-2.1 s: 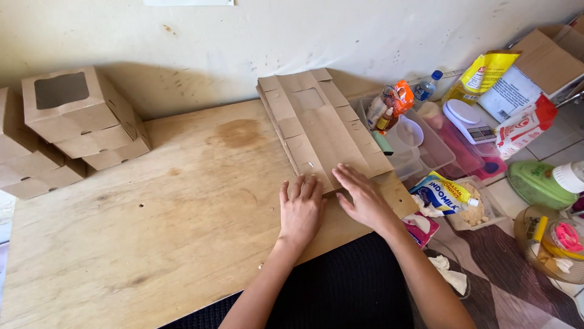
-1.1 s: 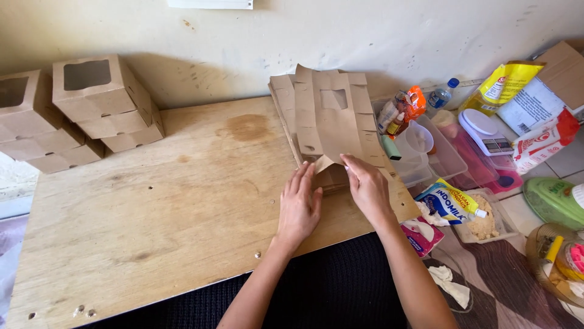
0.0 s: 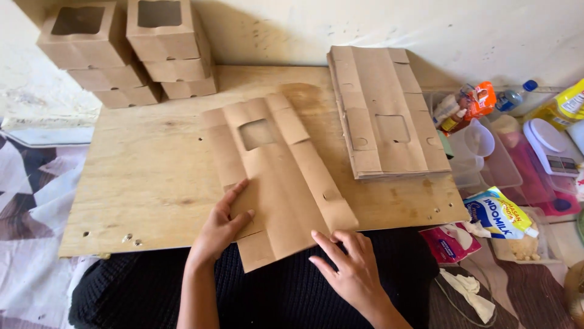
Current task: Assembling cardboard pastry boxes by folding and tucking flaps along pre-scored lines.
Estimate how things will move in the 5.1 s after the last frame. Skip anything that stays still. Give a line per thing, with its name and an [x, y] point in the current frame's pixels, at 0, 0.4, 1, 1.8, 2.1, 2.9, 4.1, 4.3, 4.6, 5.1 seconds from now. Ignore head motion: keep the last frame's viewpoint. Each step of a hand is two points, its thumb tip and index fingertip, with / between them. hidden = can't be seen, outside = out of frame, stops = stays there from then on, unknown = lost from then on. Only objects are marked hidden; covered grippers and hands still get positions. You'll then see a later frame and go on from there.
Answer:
brown cardboard box blank with window: [276, 174] [271, 173] [281, 156] [274, 157] [271, 152] [278, 155] [270, 193] [267, 191] [269, 195] [277, 185]
left hand: [251, 215]/[247, 182] [248, 215]/[236, 186] [259, 218]/[262, 205] [278, 227]/[270, 205] [271, 230]/[253, 203] [265, 228]/[248, 203] [225, 234]/[222, 229] [210, 227]/[208, 225] [231, 243]/[237, 224] [236, 224]/[238, 226]
right hand: [314, 258]/[315, 233] [302, 240]/[296, 229] [289, 216]/[288, 201] [303, 227]/[305, 202] [295, 225]/[306, 202] [322, 187]/[322, 177] [312, 249]/[310, 209] [318, 253]/[308, 208] [309, 241]/[301, 228] [315, 213]/[319, 206]

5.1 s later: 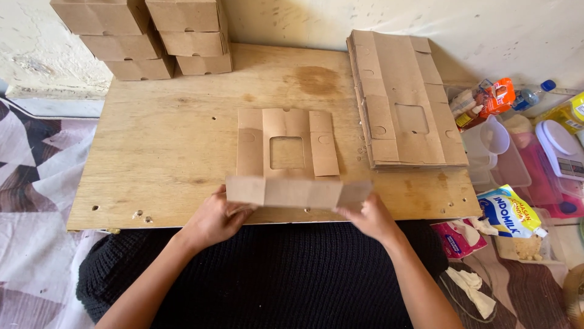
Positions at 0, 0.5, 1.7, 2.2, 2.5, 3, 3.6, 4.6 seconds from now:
brown cardboard box blank with window: [292, 174] [290, 160] [289, 160] [283, 155] [284, 155] [283, 146] [289, 134] [288, 158]
left hand: [248, 212]/[250, 214] [278, 211]/[286, 188] [293, 229]/[284, 196] [282, 225]/[273, 195] [279, 228]/[275, 203] [255, 218]/[208, 177] [247, 154]/[248, 157] [265, 188]/[265, 182]
right hand: [329, 204]/[334, 197] [328, 181]/[350, 148] [312, 212]/[313, 197] [338, 197]/[353, 177] [335, 190]/[344, 176] [355, 170]/[361, 163] [332, 165]/[345, 146] [328, 175]/[331, 166]

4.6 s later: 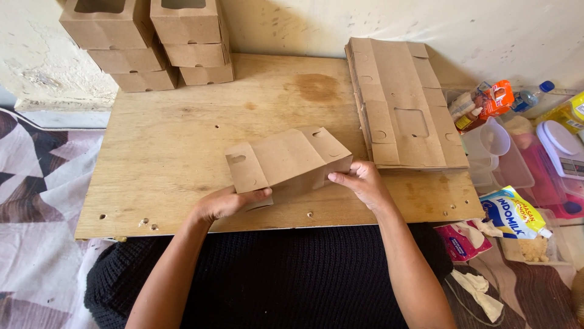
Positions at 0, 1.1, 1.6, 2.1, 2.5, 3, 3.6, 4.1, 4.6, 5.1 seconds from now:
brown cardboard box blank with window: [289, 163] [289, 164] [287, 163] [290, 164] [287, 165] [283, 161] [303, 161] [308, 151] [297, 163] [325, 186]
left hand: [267, 192]/[268, 187] [304, 224]/[293, 196] [301, 232]/[289, 203] [299, 230]/[293, 202] [295, 233]/[288, 206] [288, 232]/[286, 207] [252, 177]/[238, 167] [250, 175]/[237, 156] [305, 225]/[262, 177] [268, 199]/[278, 190]
right hand: [329, 178]/[331, 169] [314, 195]/[316, 184] [304, 218]/[306, 202] [300, 220]/[304, 205] [333, 209]/[340, 190] [324, 204]/[331, 185] [356, 158]/[365, 141] [337, 183]/[341, 165] [302, 224]/[284, 206] [334, 211]/[326, 194]

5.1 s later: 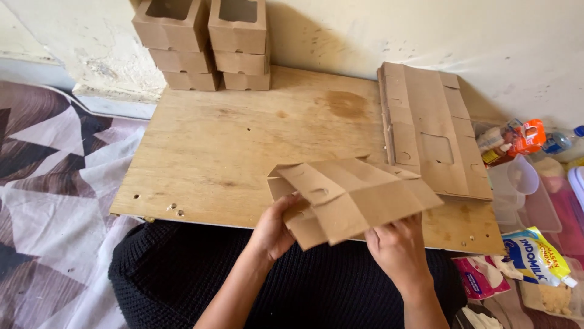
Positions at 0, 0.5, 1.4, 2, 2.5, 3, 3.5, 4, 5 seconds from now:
brown cardboard box blank with window: [351, 194] [294, 158] [304, 150] [304, 145] [290, 140] [306, 135] [324, 135] stops
left hand: [295, 199]/[303, 193] [267, 212]/[275, 194] [288, 225]/[295, 210] [283, 199]/[289, 191] [288, 194]/[287, 191] [288, 191]/[291, 180] [301, 197]/[310, 182] [307, 207]/[308, 186] [268, 187]/[267, 168]
right hand: [357, 218]/[353, 201] [345, 213]/[337, 200] [325, 218]/[315, 207] [319, 203]/[315, 182] [321, 196]/[312, 169] [316, 196]/[317, 171] [321, 201]/[320, 181] [312, 205]/[317, 194] [364, 210]/[354, 198]

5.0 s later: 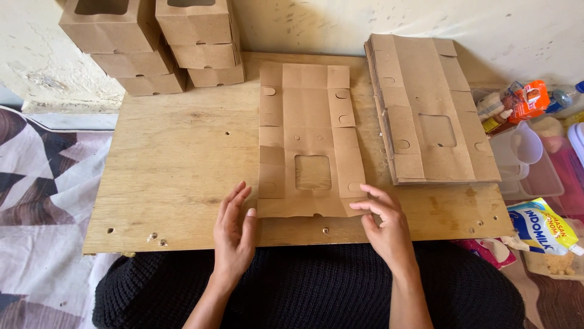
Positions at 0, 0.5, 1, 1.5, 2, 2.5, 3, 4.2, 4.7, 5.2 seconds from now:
brown cardboard box blank with window: [308, 139] [307, 143] [315, 145] [308, 147] [301, 149] [301, 140] [298, 139] [311, 137] stops
left hand: [254, 212]/[250, 189] [267, 221]/[267, 196] [260, 214]/[249, 200] [272, 218]/[252, 210] [278, 220]/[251, 199] [282, 227]/[264, 195] [297, 225]/[308, 196] [308, 208]/[299, 171] [320, 187]/[312, 162] [328, 191]/[311, 161]
right hand: [365, 216]/[353, 205] [345, 221]/[357, 182] [355, 209]/[380, 180] [349, 211]/[362, 179] [344, 210]/[353, 187] [313, 214]/[325, 194] [323, 213]/[323, 203] [321, 226]/[319, 212] [326, 229]/[323, 217] [343, 211]/[349, 196]

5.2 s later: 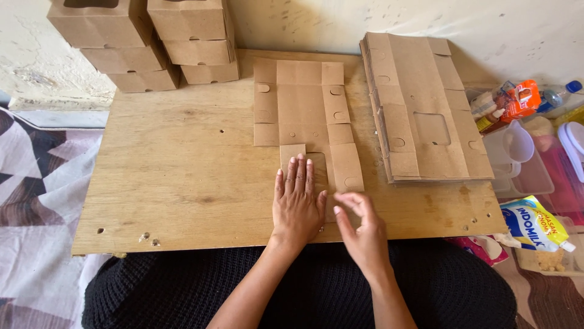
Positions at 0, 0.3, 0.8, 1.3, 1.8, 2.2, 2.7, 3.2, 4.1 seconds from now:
left hand: [323, 191]/[306, 161] [324, 192]/[306, 161] [325, 194]/[307, 163] [326, 194]/[307, 163] [324, 198]/[308, 164] [320, 203]/[312, 164] [314, 205]/[308, 173] [288, 186]/[269, 144] [256, 135]/[247, 111]
right hand: [338, 211]/[344, 196] [355, 198]/[368, 172] [343, 173]/[360, 159] [332, 167]/[340, 167] [317, 164]/[326, 158] [314, 175]/[308, 162] [303, 181]/[296, 159] [292, 187]/[291, 157] [275, 209]/[284, 177]

